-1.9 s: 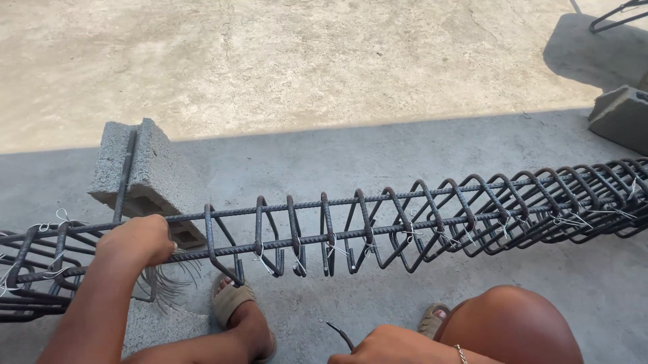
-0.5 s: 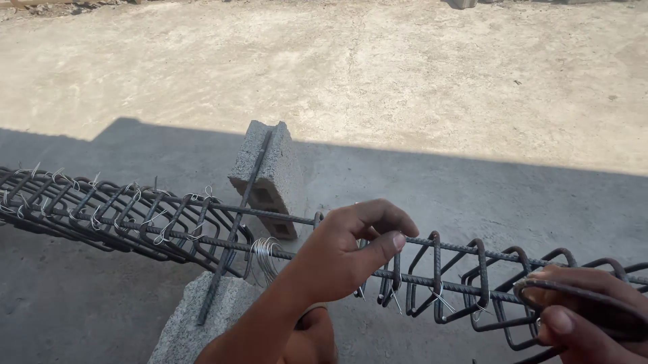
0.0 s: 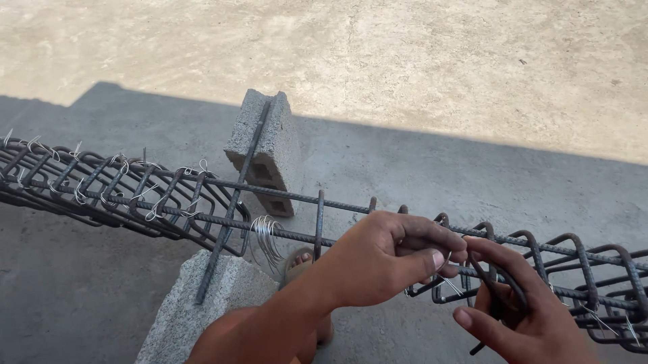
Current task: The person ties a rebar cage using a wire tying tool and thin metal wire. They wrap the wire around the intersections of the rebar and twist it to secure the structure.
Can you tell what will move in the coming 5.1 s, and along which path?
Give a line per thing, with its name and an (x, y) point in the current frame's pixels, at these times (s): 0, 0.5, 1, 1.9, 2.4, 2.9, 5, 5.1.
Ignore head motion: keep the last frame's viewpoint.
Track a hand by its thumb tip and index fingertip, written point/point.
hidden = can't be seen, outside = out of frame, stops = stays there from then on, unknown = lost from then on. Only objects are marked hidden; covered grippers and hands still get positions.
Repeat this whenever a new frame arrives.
steel wire-tying hook with looped handle: (503, 290) (507, 337) (551, 318) (494, 325) (506, 317) (520, 308) (597, 304) (582, 311)
thin silver tie wire: (451, 261) (485, 318) (576, 288) (573, 231) (513, 214) (462, 200) (560, 293) (550, 319)
left hand: (431, 261)/(457, 255) (472, 313)/(497, 307) (467, 339)/(458, 301) (479, 308)/(480, 298) (449, 303)/(459, 288) (447, 298)/(465, 264) (441, 303)/(454, 306) (453, 306)/(467, 303)
right hand: (460, 319)/(465, 247) (448, 339)/(448, 289) (530, 324)/(506, 263) (466, 311)/(447, 283) unknown

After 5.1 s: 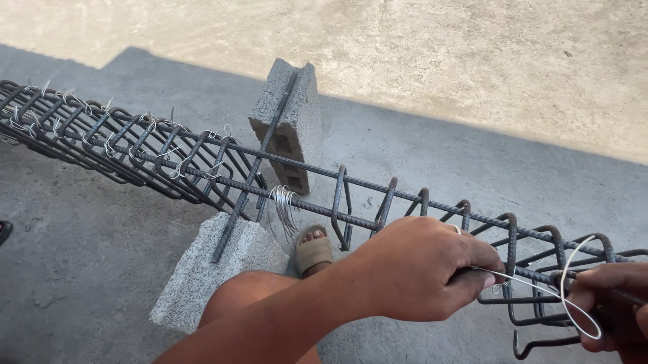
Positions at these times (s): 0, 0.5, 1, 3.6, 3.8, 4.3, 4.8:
steel wire-tying hook with looped handle: (610, 308) (577, 331) (560, 314) outside outside (632, 312) (602, 306)
thin silver tie wire: (577, 308) (522, 294) (525, 285) (579, 317) (580, 302) (641, 326) (606, 336)
left hand: (481, 279)/(494, 279) (521, 318)/(527, 284) (511, 280)/(526, 269) (506, 328)/(501, 350) (502, 318)/(481, 344) (534, 343)/outside (532, 351)/outside
right hand: (638, 296)/(585, 268) (530, 332)/(526, 316) (516, 330)/(521, 292) (639, 306)/(615, 326) outside/(639, 294) outside/(616, 308) outside/(628, 333)

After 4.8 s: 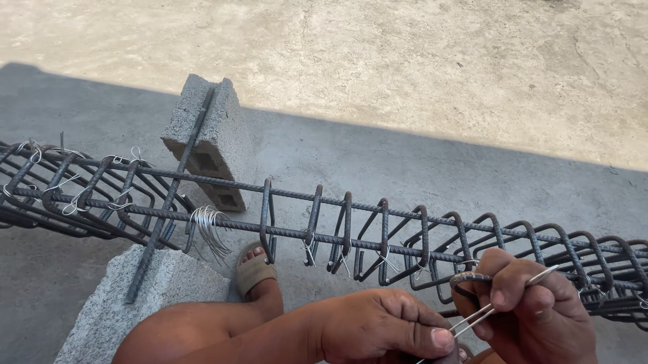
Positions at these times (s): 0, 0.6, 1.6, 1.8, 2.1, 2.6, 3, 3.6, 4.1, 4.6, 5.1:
steel wire-tying hook with looped handle: (486, 283) (476, 273) (485, 289) (472, 285) (484, 290) (506, 300) (443, 337) (404, 354) (424, 332) (415, 331) (402, 320)
thin silver tie wire: (491, 308) (487, 293) (465, 297) (462, 298) (422, 286) (403, 286) (261, 260) (253, 257) (247, 255) (253, 254) (252, 249)
left hand: (441, 334)/(456, 357) (435, 340)/(399, 341) (432, 329)/(416, 356) (437, 334)/(424, 345) (407, 319)/(383, 347) (381, 307)/(360, 346) (239, 279)/(223, 296) (229, 265)/(231, 278) (243, 255)/(248, 267) (246, 260)/(250, 270) (236, 264)/(241, 272)
right hand: (542, 282)/(505, 303) (521, 276)/(486, 282) (464, 297)/(450, 293) (454, 295)/(445, 273) (424, 282)/(426, 270) (411, 287)/(415, 263) (442, 358)/(415, 311) outside/(389, 351) (426, 351)/(425, 349) outside outside/(381, 339)

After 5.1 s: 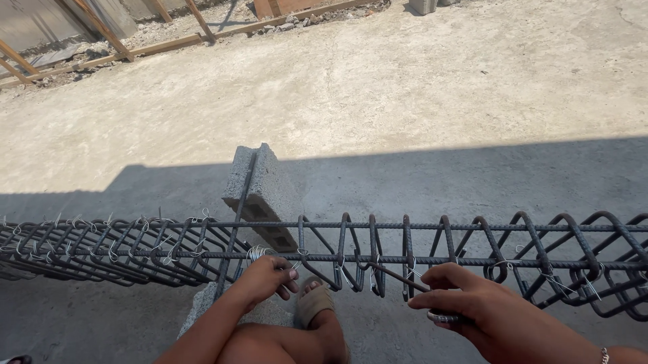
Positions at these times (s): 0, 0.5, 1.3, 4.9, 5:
steel wire-tying hook with looped handle: (425, 290) (421, 247) (393, 264) (322, 345) (325, 343)
left hand: (291, 274)/(296, 281) (295, 272)/(300, 279) (295, 272)/(295, 280) (309, 266)/(310, 280) (306, 260)/(312, 281)
right hand: (442, 327)/(410, 308) (437, 292)/(420, 265) (410, 283)/(391, 259) outside/(325, 333) outside/(317, 334)

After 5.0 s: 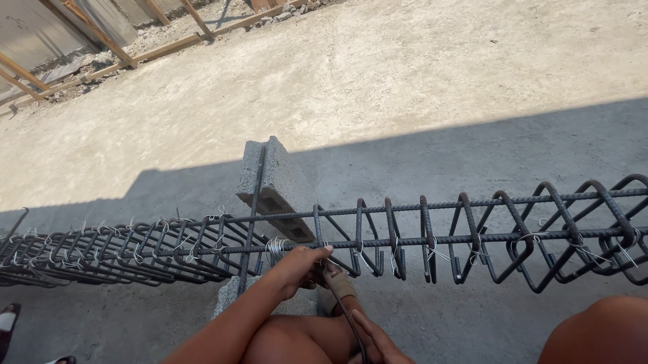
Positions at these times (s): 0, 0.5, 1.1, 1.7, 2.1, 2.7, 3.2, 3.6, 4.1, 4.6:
steel wire-tying hook with looped handle: (352, 328) (335, 336) (328, 317) (361, 272) (378, 273) (435, 238) (416, 189) (416, 193) hidden hidden
thin silver tie wire: hidden hidden hidden hidden (238, 222) (289, 187) (309, 138) (335, 138) (338, 144) (345, 147)
left hand: (328, 248)/(335, 269) (333, 253)/(328, 267) (301, 256)/(302, 268) (268, 252)/(266, 236) (231, 243)/(229, 233) (255, 179)/(263, 189) (287, 118)/(299, 144) (313, 128)/(324, 147) (305, 136)/(323, 148) (307, 145)/(343, 133)
right hand: (353, 359)/(343, 319) outside (312, 346)/(321, 324) (355, 232)/(347, 249) (367, 233)/(357, 250) (445, 228)/(411, 219) (394, 236)/(390, 218) (388, 221)/(393, 219) (367, 168)/(360, 180) (377, 169)/(367, 180)

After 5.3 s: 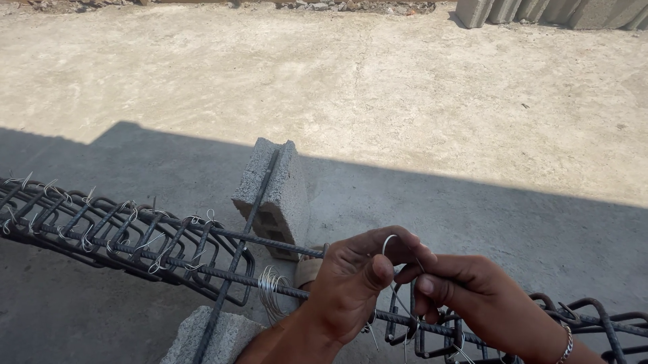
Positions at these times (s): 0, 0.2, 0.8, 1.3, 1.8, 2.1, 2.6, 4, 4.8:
thin silver tie wire: (400, 253) (399, 254) (410, 260) (420, 257) (409, 252) (415, 259) (436, 263) (450, 279) (461, 283)
left hand: (385, 266)/(415, 248) (384, 262)/(413, 248) (417, 272)/(419, 232) (408, 270)/(432, 249) (405, 286)/(430, 251) (428, 285)/(432, 263) (439, 298)/(442, 280) (446, 303)/(455, 313) (453, 305)/(456, 327)
right hand: (422, 282)/(401, 285) (419, 282)/(395, 279) (399, 298)/(388, 283) (413, 301)/(409, 310) (414, 294)/(428, 287) (416, 292)/(435, 286) (444, 273)/(439, 240) (451, 251)/(434, 255) (471, 266)/(457, 265)

